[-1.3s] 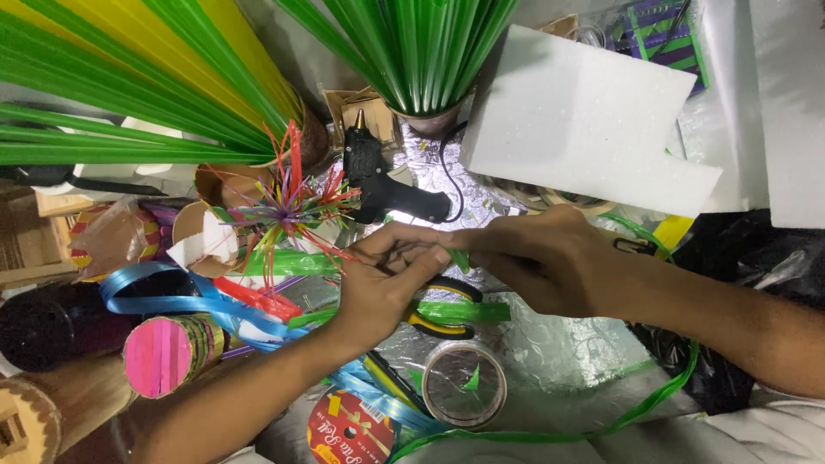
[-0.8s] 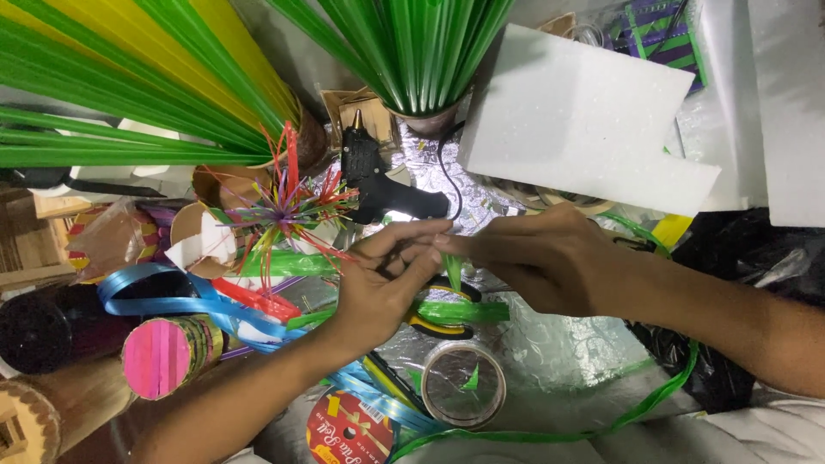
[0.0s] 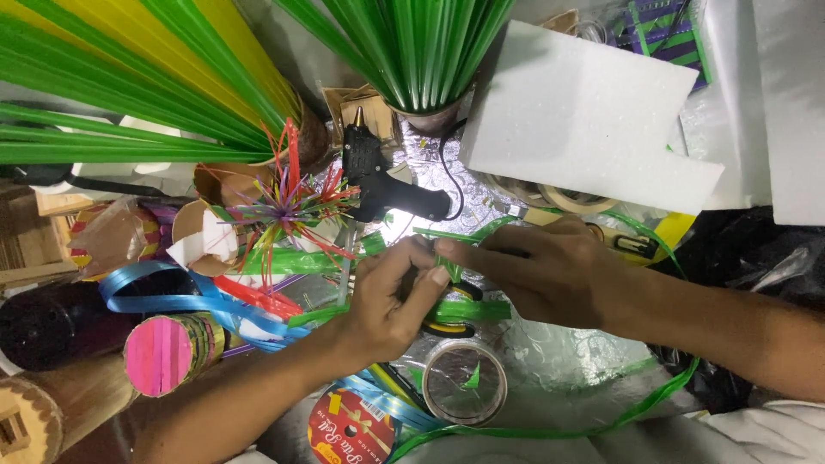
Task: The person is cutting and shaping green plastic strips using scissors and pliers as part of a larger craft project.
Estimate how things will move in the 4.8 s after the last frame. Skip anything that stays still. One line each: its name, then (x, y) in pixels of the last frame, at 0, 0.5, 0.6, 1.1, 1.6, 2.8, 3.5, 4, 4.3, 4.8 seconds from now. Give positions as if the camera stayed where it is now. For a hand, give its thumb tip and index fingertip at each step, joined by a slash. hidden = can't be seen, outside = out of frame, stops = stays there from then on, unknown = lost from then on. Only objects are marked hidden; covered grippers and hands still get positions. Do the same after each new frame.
small green plastic strip: (447, 267) (481, 305) (466, 299) (446, 256) (449, 269) (449, 248) (450, 257) (457, 253) (437, 242) (462, 263)
small dark scissors: hidden (507, 261) (526, 247) (481, 279) hidden (514, 263) (532, 256) (544, 251) (517, 256) (522, 267)
white notched foam sheet: (583, 117) (583, 117) (583, 117) (583, 117) (583, 117) (583, 117) (583, 117) (607, 120) (597, 121) (597, 121)
left hand: (440, 267)/(439, 282) (458, 328)/(454, 345) (453, 320)/(448, 334) (437, 276)/(431, 279) (441, 274)/(429, 294) (442, 252)/(448, 246) (452, 266)/(450, 269) (446, 269)/(447, 272) (431, 262)/(429, 250) (443, 267)/(443, 260)
right hand: (495, 264)/(447, 258) (501, 248)/(495, 231) (527, 213)/(500, 172) (479, 284)/(459, 274) (489, 268)/(443, 245) (484, 262)/(439, 235) (489, 259)/(449, 249) (517, 255)/(495, 251) (496, 277)/(462, 192) (482, 275)/(438, 241)

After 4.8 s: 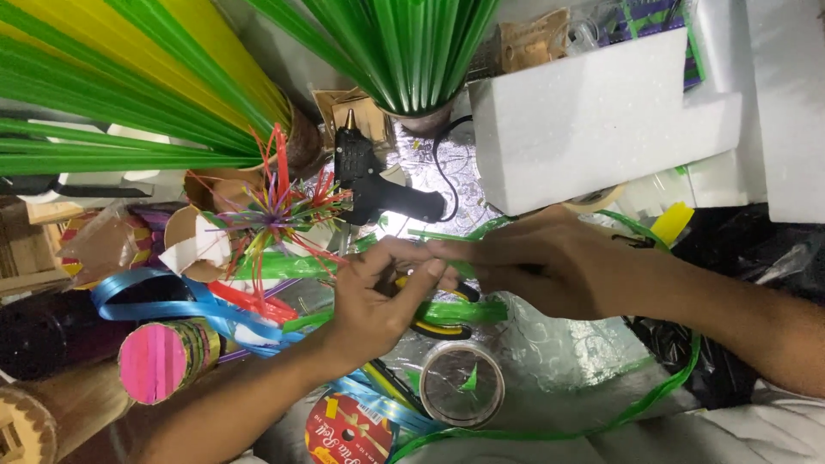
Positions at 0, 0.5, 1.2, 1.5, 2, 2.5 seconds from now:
small green plastic strip: (455, 266) (446, 266) (437, 258) (449, 266) (447, 267) (441, 254)
small dark scissors: (516, 269) (504, 273) (486, 279) (488, 277) (474, 288) (479, 283)
left hand: (436, 270)/(437, 263) (439, 277)/(432, 279) (430, 276)/(425, 277) (434, 282)/(431, 280) (443, 282)/(437, 290) (428, 278)/(423, 277)
right hand: (476, 278)/(431, 244) (492, 241)/(446, 248) (479, 291)/(441, 213) (475, 297)/(422, 243) (498, 241)/(452, 244) (486, 292)/(452, 192)

